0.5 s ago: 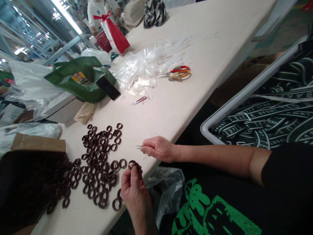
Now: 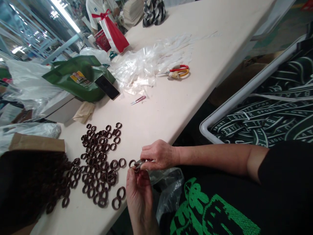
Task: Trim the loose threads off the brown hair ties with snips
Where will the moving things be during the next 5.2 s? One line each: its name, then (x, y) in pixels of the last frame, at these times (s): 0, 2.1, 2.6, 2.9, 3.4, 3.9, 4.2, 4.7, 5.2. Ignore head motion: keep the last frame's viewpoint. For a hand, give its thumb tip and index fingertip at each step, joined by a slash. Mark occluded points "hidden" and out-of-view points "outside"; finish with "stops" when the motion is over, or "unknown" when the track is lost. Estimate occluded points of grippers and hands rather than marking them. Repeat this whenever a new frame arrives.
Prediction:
pink-handled thread snips: (142, 161) (136, 140) (136, 144) (136, 144) (136, 142) (121, 156) (124, 154) (129, 156) (137, 156)
brown hair tie: hidden hidden hidden (103, 165) (101, 163) (112, 163) (118, 164) (123, 166) (132, 168)
left hand: (130, 168)/(133, 166) (123, 197)/(116, 191) (99, 169)/(104, 165) (100, 167)/(104, 166) (97, 166)/(100, 161) (112, 164)/(109, 165) (115, 168)/(114, 168) (117, 169)/(120, 167) (129, 169)/(129, 171)
right hand: (140, 169)/(146, 163) (133, 145)/(137, 146) (134, 147)/(137, 148) (134, 147)/(137, 148) (134, 146)/(136, 147) (113, 170)/(116, 163) (113, 167)/(121, 163) (122, 172)/(129, 167) (133, 172)/(136, 166)

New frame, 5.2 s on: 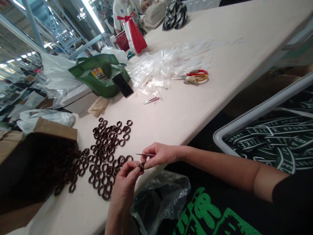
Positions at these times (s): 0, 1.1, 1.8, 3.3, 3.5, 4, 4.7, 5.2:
pink-handled thread snips: (147, 155) (149, 155) (146, 163) (150, 162) (151, 162) (154, 159) (155, 163) (155, 162)
brown hair tie: (141, 167) (141, 165) (139, 168) (147, 167) (148, 166) (147, 166) (150, 168) (150, 167)
left hand: (138, 167)/(137, 169) (141, 167)/(137, 165) (141, 169)/(137, 169) (149, 168)/(144, 165) (151, 168)/(146, 165) (149, 167)/(145, 165) (153, 170)/(149, 166) (153, 170)/(149, 166)
right hand: (143, 170)/(145, 166) (141, 165)/(143, 165) (145, 168)/(150, 163) (149, 165)/(156, 161) (151, 165)/(157, 161) (153, 163)/(156, 166) (155, 166)/(159, 169) (156, 165)/(159, 168)

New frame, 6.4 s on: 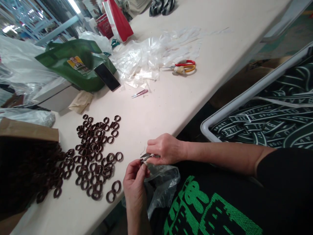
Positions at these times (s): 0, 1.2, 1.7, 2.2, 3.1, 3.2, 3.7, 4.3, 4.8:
pink-handled thread snips: (148, 156) (148, 156) (146, 153) (150, 150) (146, 154) (147, 155) (149, 155) (144, 175) (158, 183)
brown hair tie: (142, 162) (145, 162) (144, 167) (137, 162) (141, 162) (142, 162) (147, 165) (141, 192) (144, 191)
left hand: (144, 164)/(140, 162) (147, 164)/(144, 161) (143, 164)/(143, 163) (138, 165)/(137, 160) (143, 168)/(139, 167) (143, 167)/(140, 164) (146, 167)/(145, 165) (142, 193)/(143, 190) (144, 193)/(146, 187)
right hand: (147, 160)/(153, 155) (147, 159)/(155, 155) (142, 163)/(144, 161) (147, 155)/(152, 154) (145, 159)/(153, 155) (145, 157)/(153, 155) (146, 165)/(145, 164) (140, 190)/(142, 183) (158, 193)/(157, 195)

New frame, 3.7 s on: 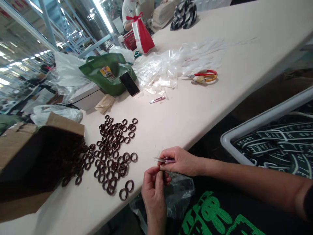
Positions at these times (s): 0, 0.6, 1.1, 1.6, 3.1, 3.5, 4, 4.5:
pink-handled thread snips: (164, 161) (158, 179) (170, 191) (174, 193) (169, 186) (173, 187) (151, 163) (152, 160)
brown hair tie: (162, 170) (154, 196) (153, 198) hidden hidden hidden hidden hidden
brown hair tie: hidden hidden hidden hidden hidden (115, 175) (133, 174) (149, 173)
left hand: (160, 172)/(159, 170) (155, 197)/(156, 195) (153, 200)/(156, 194) (140, 199)/(142, 194) (130, 199)/(132, 195) (116, 179)/(117, 177) (131, 185)/(135, 180) (149, 184)/(142, 180)
right hand: (161, 169)/(159, 168) (154, 194)/(155, 187) (169, 202)/(167, 204) (175, 202)/(174, 205) (170, 192)/(168, 198) (176, 193)/(173, 199) (144, 176)/(142, 170) (146, 172)/(148, 171)

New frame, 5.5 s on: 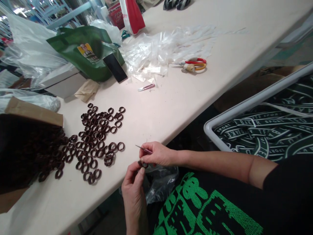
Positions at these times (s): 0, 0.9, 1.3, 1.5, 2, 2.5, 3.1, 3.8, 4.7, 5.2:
pink-handled thread snips: (145, 150) (147, 159) (148, 159) (148, 159) (147, 151) (150, 160) (151, 179) (161, 178) (160, 177) (161, 176)
brown hair tie: (143, 164) (142, 162) (144, 163) (145, 162) (143, 164) (144, 170) (143, 181) hidden hidden hidden
small bunch of brown hair ties: (110, 159) (110, 159) (110, 159) (110, 159) (110, 159) (110, 159) (110, 159) (111, 158) (122, 142) (122, 142)
left hand: (143, 167)/(140, 162) (142, 165)/(139, 163) (144, 165)/(142, 163) (145, 166)/(142, 163) (141, 167)/(140, 165) (144, 174)/(145, 174) (143, 180)/(143, 181) (116, 165)/(110, 157) (103, 148)/(104, 146) (99, 144)/(96, 144)
right hand: (142, 162)/(141, 159) (147, 164)/(152, 160) (148, 163)/(153, 160) (148, 161)/(154, 160) (144, 156)/(147, 160) (143, 172)/(147, 169) (153, 181)/(148, 184) (163, 179)/(160, 183) (162, 178)/(160, 182) (161, 182)/(159, 186)

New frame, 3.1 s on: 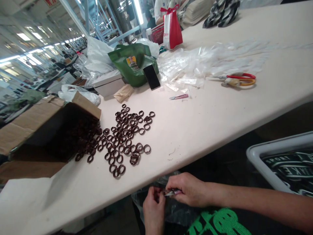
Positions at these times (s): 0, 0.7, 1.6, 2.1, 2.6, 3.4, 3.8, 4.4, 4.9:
pink-handled thread snips: (173, 193) (183, 197) (181, 194) (185, 194) (182, 163) (177, 152) (174, 154) (180, 154) (173, 161)
brown hair tie: hidden hidden (130, 145) (130, 143) (158, 162) (167, 161) (168, 163) (161, 158) (161, 158)
small bunch of brown hair ties: (135, 158) (136, 157) (149, 145) stops
left hand: (162, 191)/(162, 193) (141, 166)/(137, 156) (130, 146)/(130, 145) (131, 142)/(128, 141) (157, 158)/(153, 159) (167, 165)/(164, 165) (171, 167)/(169, 169) (163, 164)/(159, 169) (163, 163)/(159, 172)
right hand: (176, 196)/(170, 198) (185, 198)/(181, 202) (184, 197)/(181, 201) (186, 201)/(182, 204) (174, 169)/(168, 159) (171, 160)/(168, 160) (168, 162)/(169, 165) (173, 161)/(172, 159) (170, 166)/(176, 169)

